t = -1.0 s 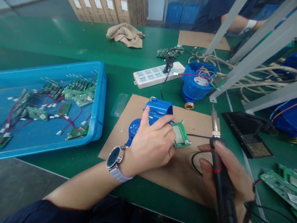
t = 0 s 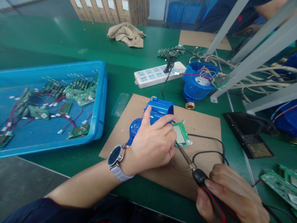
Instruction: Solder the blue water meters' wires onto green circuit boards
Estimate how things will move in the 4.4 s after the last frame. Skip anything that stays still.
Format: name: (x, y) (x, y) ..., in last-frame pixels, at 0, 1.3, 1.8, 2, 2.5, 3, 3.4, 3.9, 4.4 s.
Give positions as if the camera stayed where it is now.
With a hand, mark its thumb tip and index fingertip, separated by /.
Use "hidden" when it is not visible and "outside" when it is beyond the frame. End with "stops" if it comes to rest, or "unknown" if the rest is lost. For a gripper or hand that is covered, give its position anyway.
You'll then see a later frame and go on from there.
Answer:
soldering iron: (200, 178) hidden hidden (224, 177) (236, 166) (204, 153) (209, 147) (217, 149) (217, 142)
left hand: (174, 140)/(173, 141) (174, 139)/(172, 140) (174, 140)/(172, 141) (174, 140)/(172, 141) (174, 140)/(171, 141) (173, 140)/(172, 141) (175, 145)/(175, 144) (177, 145)/(176, 149) (175, 143)/(172, 148)

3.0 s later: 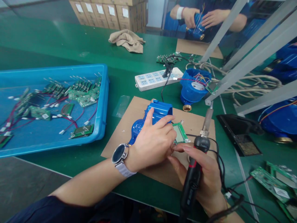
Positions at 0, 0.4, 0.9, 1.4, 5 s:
soldering iron: (200, 149) (205, 144) (211, 145) (212, 140) hidden
left hand: (172, 139)/(172, 140) (175, 143)/(174, 142) (177, 143)/(175, 147) (175, 141)/(172, 145) (173, 139)/(171, 141)
right hand: (172, 157)/(178, 148) (182, 148)/(189, 144) (184, 148)/(188, 145) (185, 150)/(193, 139) unknown

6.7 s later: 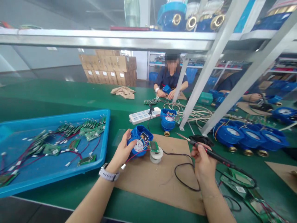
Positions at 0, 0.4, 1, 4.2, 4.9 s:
soldering iron: (204, 149) (245, 162) (219, 150) (224, 148) (224, 148)
blue water meter: (138, 143) (133, 145) (133, 144) (141, 122) (141, 122)
green circuit board with display: (154, 147) (145, 137) (145, 136) (147, 116) (147, 116)
blue water meter: (228, 134) (228, 134) (228, 134) hidden (185, 159)
left hand: (135, 139)/(130, 129) (128, 141)/(125, 135) (128, 141)/(125, 136) unknown
right hand: (198, 145)/(198, 145) (235, 149)/(236, 153) (222, 142)/(221, 142) unknown

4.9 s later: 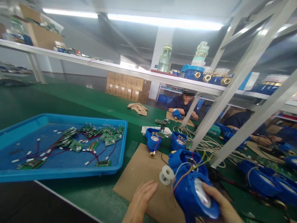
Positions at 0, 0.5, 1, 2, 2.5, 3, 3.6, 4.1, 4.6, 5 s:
blue water meter: (194, 187) (143, 169) (141, 165) (140, 170) (133, 176) (144, 167) (146, 159) (148, 158) (148, 159) (145, 159)
left hand: (147, 205)/(154, 187) (141, 183)/(131, 159) (139, 168)/(130, 153) (136, 173)/(129, 150) (131, 175)/(122, 159) (144, 171)/(141, 149) (148, 162)/(141, 144) (151, 164)/(143, 146) (150, 170)/(146, 152) (168, 196)/(173, 180)
right hand: (200, 185)/(196, 181) (147, 168)/(140, 168) (147, 164)/(140, 163) (150, 170)/(141, 168) (150, 175)/(144, 176) (153, 168)/(143, 166) (180, 216)/(169, 210) outside outside (239, 209)/(222, 193)

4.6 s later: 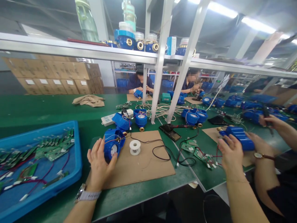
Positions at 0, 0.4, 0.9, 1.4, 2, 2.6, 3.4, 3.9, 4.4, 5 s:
green circuit board with display: hidden (168, 144) (142, 144) (144, 146) (143, 146) (146, 148) (144, 145) (143, 146) (142, 145) (142, 144)
white solder wire spool: (135, 147) (135, 147) (140, 148) (141, 148) (141, 151) (142, 150) (139, 149) stops
left hand: (115, 152)/(103, 140) (135, 161)/(136, 148) (137, 150)/(134, 138) (140, 153)/(137, 140) (141, 154)/(139, 141) (140, 154)/(136, 139) (132, 153)/(133, 144) unknown
right hand: (218, 138)/(229, 133) (173, 139)/(166, 135) (140, 140)/(140, 139) (145, 149)/(143, 137) (144, 152)/(144, 139) (144, 152)/(145, 138) (145, 153)/(144, 135) (142, 155)/(143, 135) (143, 154)/(143, 135) (149, 140)/(149, 134)

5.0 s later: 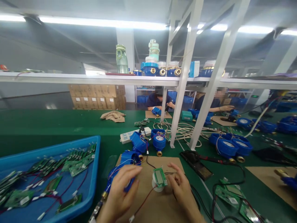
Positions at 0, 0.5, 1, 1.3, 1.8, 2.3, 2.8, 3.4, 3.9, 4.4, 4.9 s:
left hand: (136, 179)/(141, 170) (117, 164)/(116, 155) (122, 168)/(124, 170) (128, 171)/(127, 166) (132, 174)/(129, 157) (148, 179)/(153, 169) (153, 181)/(153, 182) (154, 185)/(155, 191) (151, 180)/(151, 186) (150, 180)/(150, 185) (148, 181)/(147, 187)
right hand: (169, 174)/(169, 164) (167, 168)/(167, 162) (134, 165)/(133, 163) (131, 166)/(135, 163) (143, 158)/(141, 161) (155, 177)/(150, 175) (157, 182)/(156, 183) (159, 182)/(158, 188) (166, 175)/(162, 174) (160, 179)/(156, 177) (160, 184)/(153, 178)

